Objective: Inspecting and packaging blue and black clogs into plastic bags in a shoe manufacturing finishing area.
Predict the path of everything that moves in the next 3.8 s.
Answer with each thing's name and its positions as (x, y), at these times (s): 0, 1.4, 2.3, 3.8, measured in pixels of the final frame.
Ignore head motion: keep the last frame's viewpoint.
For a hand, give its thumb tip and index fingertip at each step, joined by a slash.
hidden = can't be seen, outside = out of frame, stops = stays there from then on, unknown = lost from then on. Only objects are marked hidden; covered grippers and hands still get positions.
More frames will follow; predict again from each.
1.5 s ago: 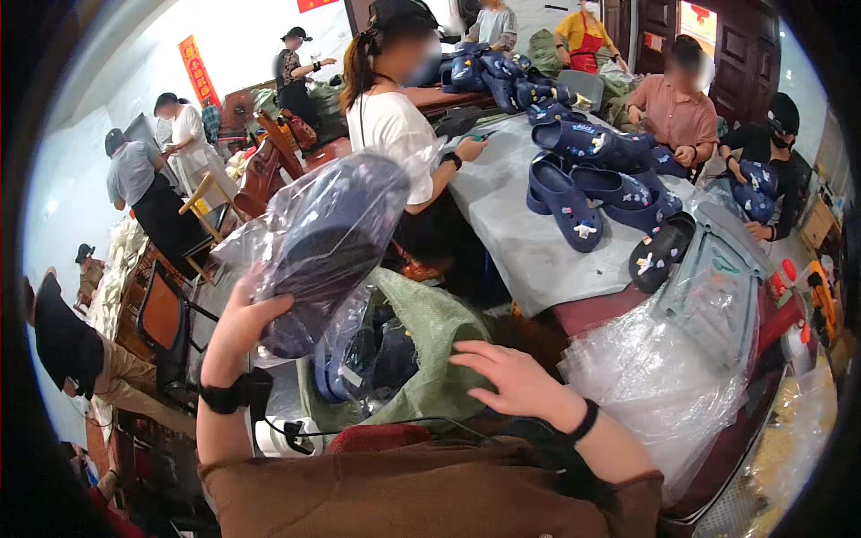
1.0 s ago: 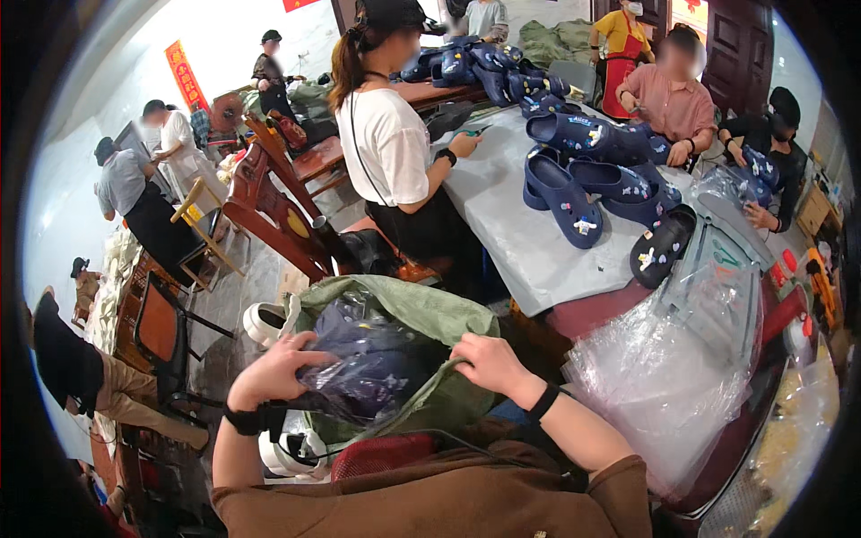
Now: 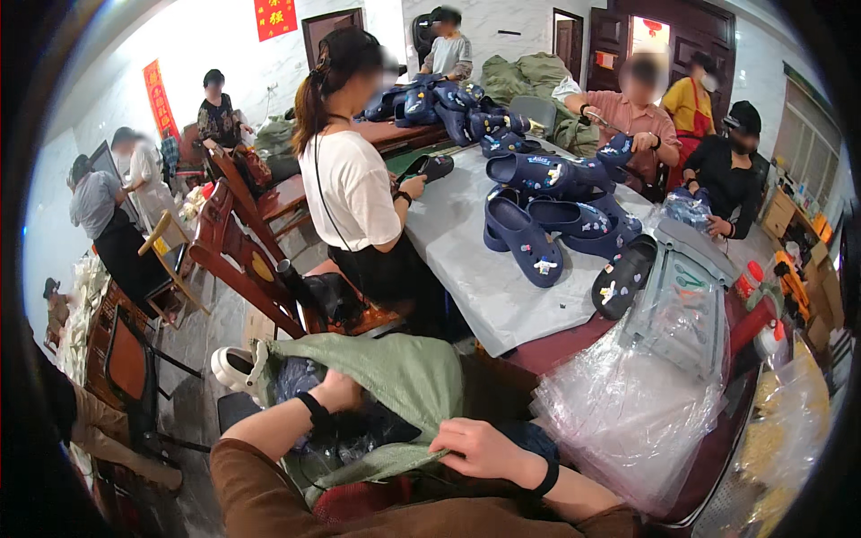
green woven sack: (377, 397) (418, 404) (539, 390) (539, 390)
pair of navy clogs with charms: (541, 231) (541, 231) (539, 240) (661, 349)
left hand: (364, 393)/(378, 363) (369, 387)/(357, 380) (543, 244)/(525, 207) (655, 357)/(657, 347)
right hand: (441, 460)/(438, 451) (469, 461)/(460, 439) (605, 441)/(612, 423) (625, 418)/(690, 387)

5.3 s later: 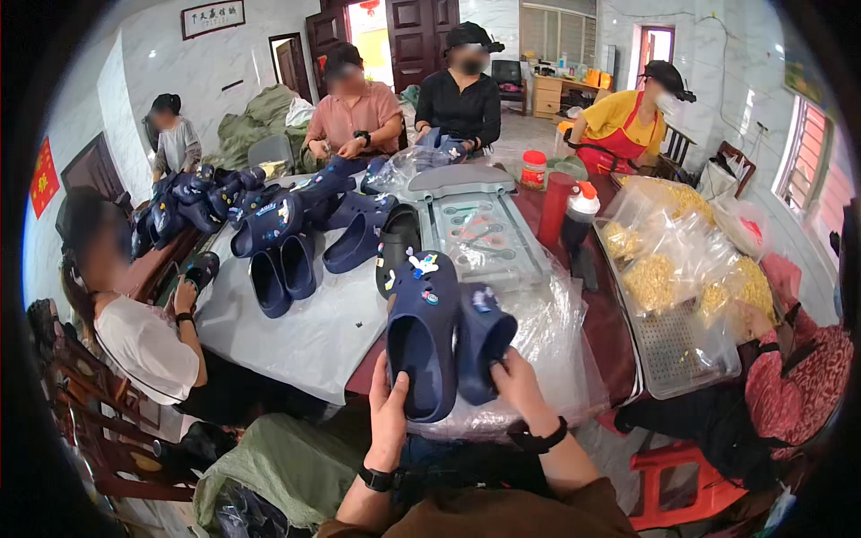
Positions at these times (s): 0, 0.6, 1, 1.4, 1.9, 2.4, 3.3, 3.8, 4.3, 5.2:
pair of navy clogs with charms: (447, 339) (488, 346) (488, 343) (498, 336) (523, 338) (594, 343) (572, 383) (558, 417) (565, 398) (557, 398)
clear plastic bag: hidden hidden hidden (490, 337) (490, 337) (494, 330) (490, 357) (505, 345) (504, 341) (533, 328)
left hand: (403, 371)/(391, 347) (474, 399)/(454, 372) (478, 409)/(464, 368) (500, 417)/(492, 380) (454, 310)/(442, 288) (460, 293)/(458, 286) (494, 383)/(507, 358) (490, 346)/(490, 341) (499, 346)/(500, 338) (515, 414)/(540, 394)
right hand: (492, 363)/(499, 360) (518, 374)/(522, 358) (496, 388)/(527, 348) (502, 397)/(547, 339) (535, 384)/(565, 340) (617, 394)/(620, 361) (616, 426)/(608, 381) (608, 467)/(595, 400) (598, 448)/(605, 391) (595, 450)/(605, 390)

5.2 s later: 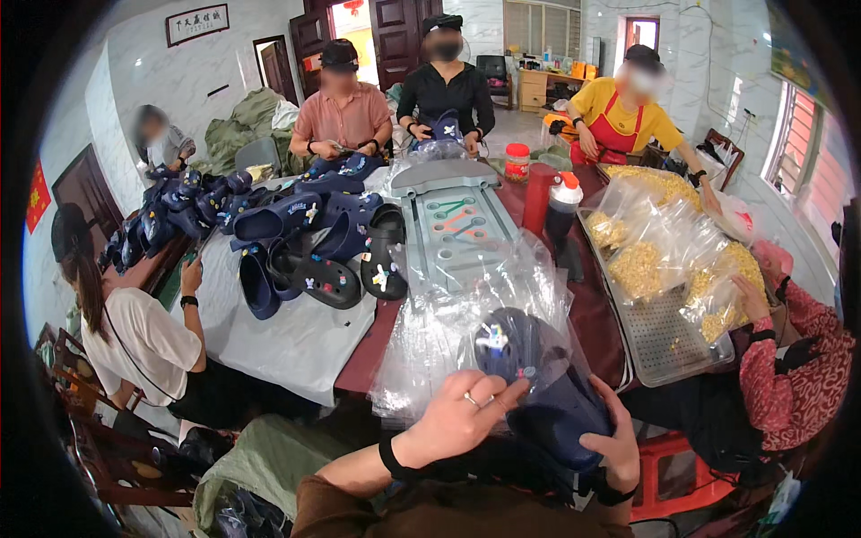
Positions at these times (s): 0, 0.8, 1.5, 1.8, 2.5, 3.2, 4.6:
pair of navy clogs with charms: (541, 387) (522, 377) (545, 347) (555, 344) (508, 389) (497, 377) (458, 346)
clear plastic bag: (509, 316) (485, 289) (423, 277) (423, 276) (406, 276) (425, 292) (454, 313)
left hand: (499, 405)/(523, 383) (473, 351)/(455, 318) (471, 343)/(470, 310) (471, 361)/(472, 327) (456, 386)/(460, 357) (437, 355)/(451, 350) (442, 391)/(406, 361)
right hand: (583, 439)/(592, 379) (579, 447)/(571, 409) (608, 384)/(570, 393) (571, 391)/(543, 405) (534, 441)/(552, 383) (546, 430)/(538, 384) (510, 397)/(531, 353)

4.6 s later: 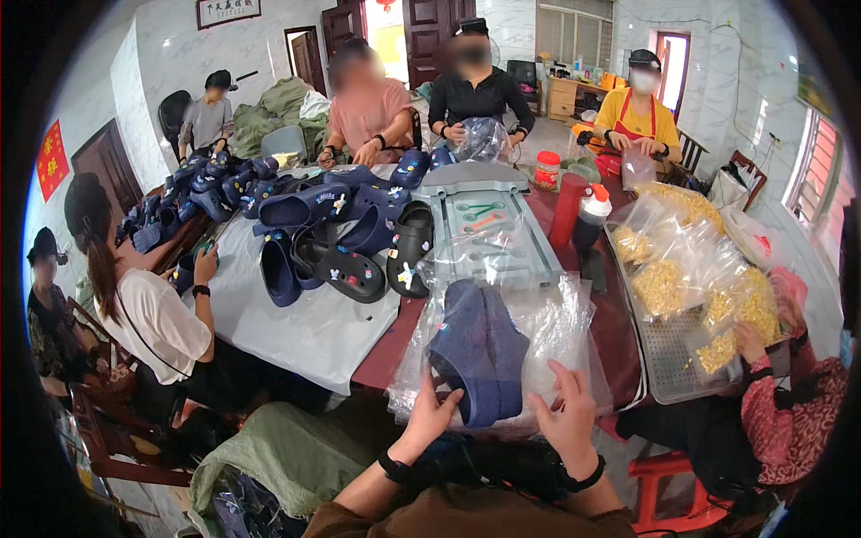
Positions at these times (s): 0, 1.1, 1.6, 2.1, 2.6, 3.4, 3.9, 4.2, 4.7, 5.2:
pair of navy clogs with charms: (479, 350) (490, 341) (502, 333) (495, 342) (495, 338) (495, 340) (498, 341) (499, 336) stops
clear plastic bag: (482, 316) (485, 326) (501, 336) (495, 351) (495, 346) (495, 348) (496, 355) (497, 347) (498, 344) (496, 340)
left hand: (459, 393)/(426, 360) (465, 383)/(445, 349) (481, 427)/(486, 380) (481, 431)/(456, 372) (476, 404)/(462, 360) (491, 413)/(470, 382) (474, 416)/(456, 390) (469, 410)/(449, 385) (472, 409)/(462, 368) (467, 407)/(470, 370)
right hand: (528, 404)/(552, 362) (489, 411)/(539, 360) (504, 401)/(554, 356) (522, 406)/(542, 375) (553, 387)/(555, 364) (509, 427)/(523, 380) (499, 414)/(521, 383) (503, 412)/(508, 383) stops

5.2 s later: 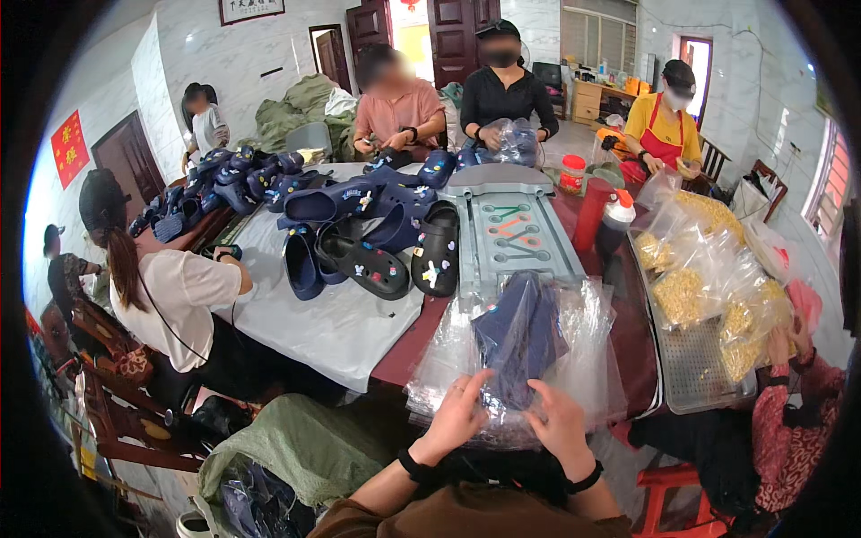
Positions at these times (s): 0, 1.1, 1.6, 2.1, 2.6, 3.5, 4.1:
pair of navy clogs with charms: (519, 336) (519, 331) (525, 330) (518, 333) (529, 331) (518, 332) (425, 347)
clear plastic bag: (518, 342) (519, 337) (525, 337) (518, 333) (529, 331) (518, 332) (425, 347)
left hand: (485, 407)/(490, 371) (501, 406)/(502, 375) (497, 404)/(499, 380) (479, 352)/(459, 328) (521, 385)/(496, 340) (516, 393)/(497, 343) (380, 400)/(361, 347)
right hand: (527, 415)/(532, 385) (540, 399)/(537, 379) (527, 408)/(528, 377) (580, 391)/(581, 369) (544, 391)/(547, 369) (511, 429)/(519, 375) (516, 411)/(515, 406)

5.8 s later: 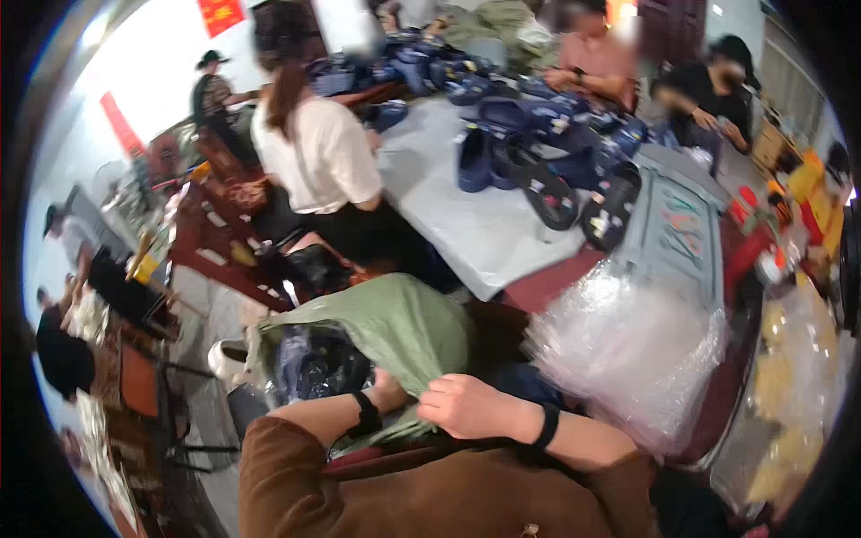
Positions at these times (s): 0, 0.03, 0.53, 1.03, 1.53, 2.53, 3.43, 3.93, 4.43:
green woven sack: (370, 350) (364, 351) (339, 356) stops
black clog with charms: (611, 207) (611, 207) (611, 207) (611, 207) (611, 207) (620, 206) (656, 375) (713, 366) (702, 367)
black clog with charms: (541, 188) (541, 188) (541, 188) (541, 188) (541, 188) (570, 206) (634, 292) (639, 280) (671, 336)
left hand: (413, 394)/(419, 370) (413, 395)/(419, 371) (408, 368)/(403, 364) (678, 99)/(680, 105) (613, 141)/(597, 127) (593, 204)/(602, 184) (607, 356)/(629, 354) (611, 238)/(621, 232) (655, 304)/(664, 306)
right hand: (440, 420)/(435, 418) (442, 421)/(436, 419) (501, 393)/(492, 362) (583, 379)/(596, 349) (587, 395)/(601, 370) (591, 394)/(608, 370) (647, 405)/(648, 387) (683, 416)/(702, 409) (694, 375)/(705, 358)

